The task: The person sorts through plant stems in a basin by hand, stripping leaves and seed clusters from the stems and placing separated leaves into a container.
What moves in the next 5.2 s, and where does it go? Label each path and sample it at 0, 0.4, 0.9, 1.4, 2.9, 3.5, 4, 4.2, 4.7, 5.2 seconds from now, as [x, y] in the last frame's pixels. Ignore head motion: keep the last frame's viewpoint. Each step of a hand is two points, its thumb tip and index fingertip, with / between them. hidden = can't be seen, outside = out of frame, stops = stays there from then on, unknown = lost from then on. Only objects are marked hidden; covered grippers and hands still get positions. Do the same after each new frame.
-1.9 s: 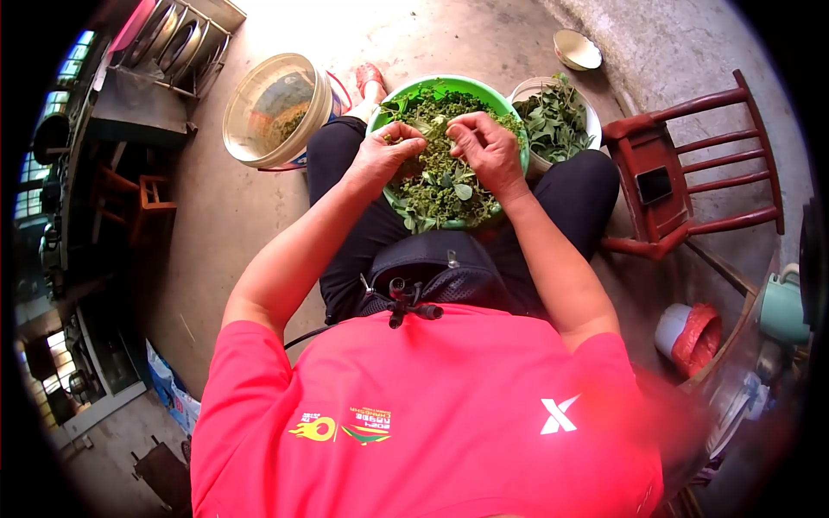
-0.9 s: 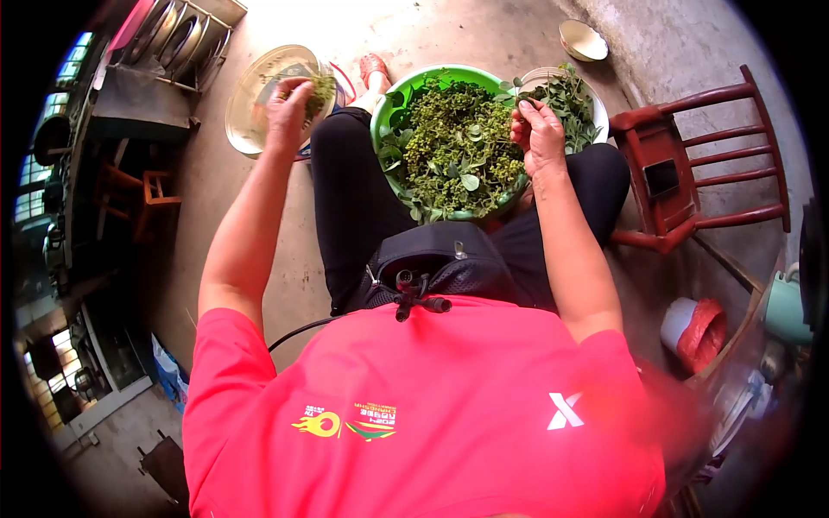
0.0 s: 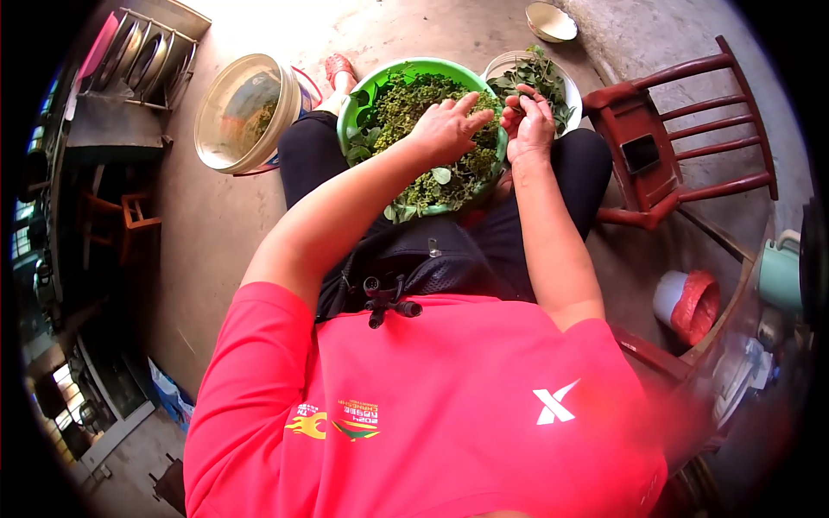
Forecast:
small bunch of dark green leaves: [517, 102] [524, 103] [487, 101] hidden hidden [467, 115] hidden hidden hidden hidden
green seed cluster: hidden hidden [364, 119] [409, 140] [411, 135] [389, 133] [399, 127] [406, 131] [382, 127] hidden
left hand: [469, 140]/[487, 112] [459, 143]/[465, 136] [373, 121]/[375, 116] [405, 152]/[409, 149] [408, 140]/[401, 137] [396, 126]/[397, 129] [383, 122]/[386, 118] [398, 132]/[404, 119] [383, 115]/[381, 110] [272, 95]/[246, 86]
right hand: [524, 98]/[522, 87] [531, 99]/[528, 90] [495, 101]/[488, 91] [422, 130]/[430, 127] [417, 138]/[422, 125] [463, 103]/[458, 99] [429, 125]/[425, 117] [429, 127]/[423, 125] [461, 104]/[456, 105] [485, 96]/[480, 97]

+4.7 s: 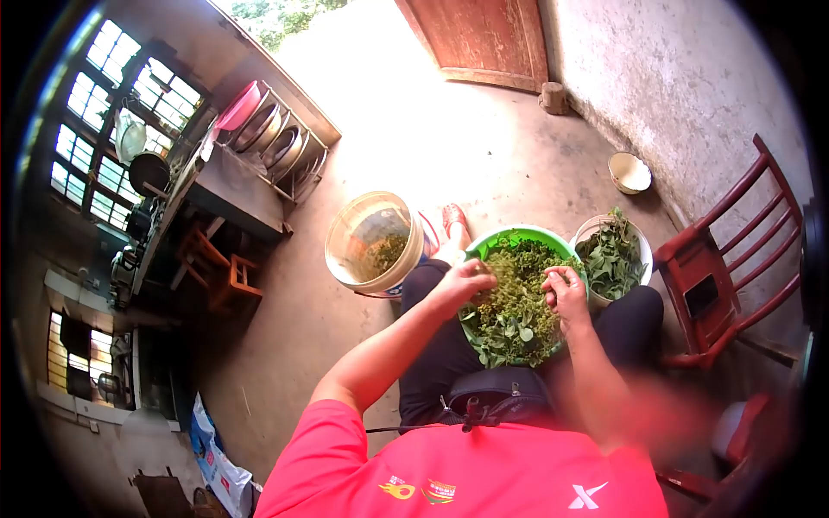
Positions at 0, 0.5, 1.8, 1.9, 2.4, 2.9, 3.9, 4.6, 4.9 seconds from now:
small bunch of dark green leaves: hidden hidden [590, 281] [589, 284] [580, 292] [536, 309] [553, 298] [536, 319] hidden
green seed cluster: hidden hidden [431, 230] [392, 222] hidden hidden hidden hidden hidden
left hand: [492, 278]/[490, 274] [403, 237]/[382, 222] [424, 238]/[418, 237] [394, 229]/[382, 229] [502, 338]/[512, 323] [511, 299]/[509, 297] [505, 323]/[500, 306] [490, 292]/[493, 285] [489, 290]/[491, 283]
right hand: [551, 273]/[548, 274] [570, 266]/[566, 267] [591, 266]/[588, 265] [590, 266]/[587, 265] [579, 271]/[576, 270] [531, 286]/[526, 287] [554, 286]/[550, 278] [527, 293]/[518, 300] [517, 307]/[516, 305]

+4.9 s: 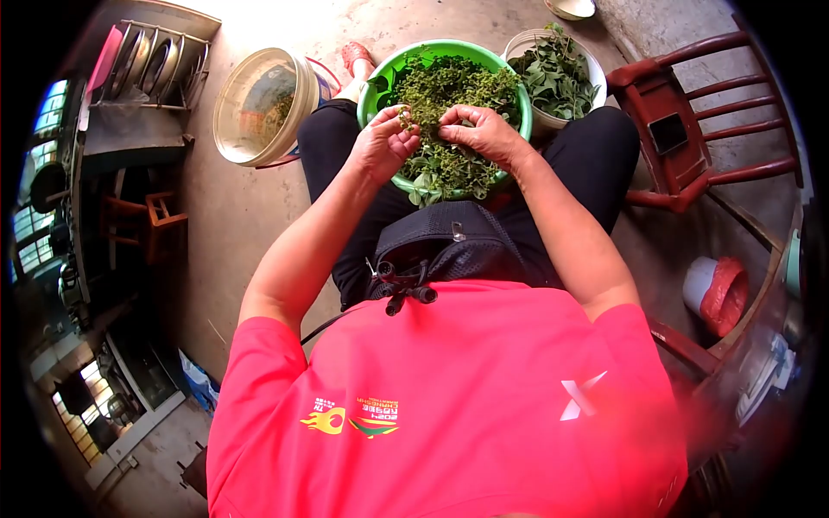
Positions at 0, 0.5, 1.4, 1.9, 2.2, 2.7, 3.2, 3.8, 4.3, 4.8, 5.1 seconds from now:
leafy green sprig: hidden hidden hidden hidden hidden hidden [464, 75] [544, 53] [530, 50] [539, 48] [547, 51]
left hand: [402, 116]/[403, 107] [399, 114]/[398, 105] [295, 90]/[294, 85] [394, 140]/[387, 132] [378, 147]/[381, 144] [379, 145]/[382, 139] [414, 75]/[410, 62] [415, 109]/[414, 99] [367, 97]/[368, 99] [355, 75]/[348, 66] [424, 93]/[433, 61]
right hand: [442, 129]/[440, 127] [440, 131]/[444, 136] [556, 56]/[572, 49] [534, 83]/[531, 78] [521, 86]/[516, 82] [462, 116]/[453, 106] [458, 94]/[446, 97] [526, 55]/[514, 78] [506, 62]/[500, 84] [513, 63]/[504, 83] [520, 67]/[512, 88]

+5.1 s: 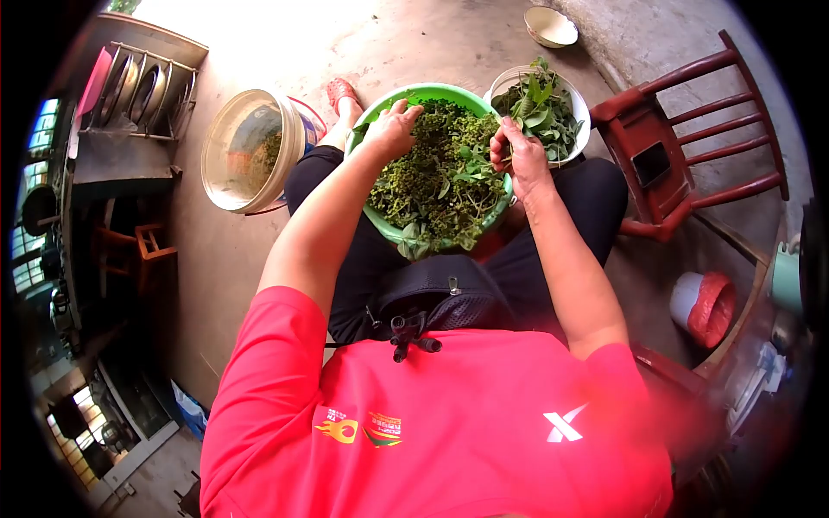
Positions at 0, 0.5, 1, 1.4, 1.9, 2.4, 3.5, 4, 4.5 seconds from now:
leafy green sprig: [534, 101] [522, 102] [518, 106] [488, 106] [497, 103] [521, 104] [504, 106] [503, 110] [512, 109]
green seed cluster: hidden hidden [405, 163] [402, 166] [391, 172] [251, 135] hidden hidden hidden
green seed cluster: hidden hidden hidden hidden hidden hidden [411, 110] [410, 127] [301, 125]
left hand: [411, 140]/[419, 107] [421, 146]/[427, 118] [408, 166]/[407, 158] [396, 171]/[395, 162] [384, 172]/[384, 163] [240, 137]/[230, 134] [404, 131]/[409, 125] [400, 127]/[404, 126] [293, 139]/[287, 129]
right hand: [507, 118]/[498, 140] [499, 123]/[493, 144] [494, 124]/[489, 145] [455, 136]/[460, 145] [463, 124]/[466, 134] [493, 113]/[495, 124] [477, 118]/[481, 128] [478, 119]/[484, 128] [483, 120]/[488, 129]

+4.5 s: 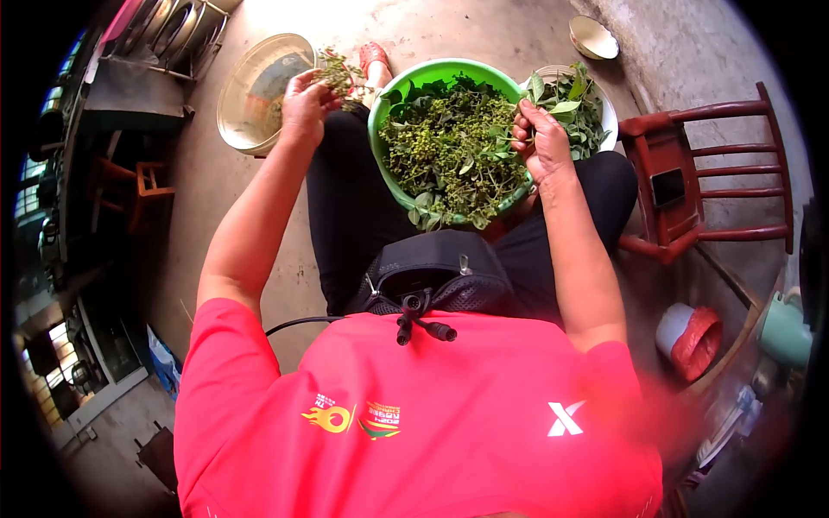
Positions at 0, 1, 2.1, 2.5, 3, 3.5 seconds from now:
leafy green sprig: [553, 98] [545, 98] [509, 92] [530, 98] [494, 101] [497, 102]
green seed cluster: hidden [418, 143] [451, 123] [395, 121] [383, 132] [360, 123]
left hand: [325, 83]/[320, 73] [408, 149]/[411, 139] [433, 129]/[442, 105] [387, 99]/[391, 86] [369, 114]/[382, 97] [351, 94]/[362, 80]
right hand: [523, 102]/[526, 112] [519, 101]/[523, 110] [483, 105]/[477, 113] [510, 104]/[505, 113] [464, 129]/[454, 128] [465, 127]/[457, 130]

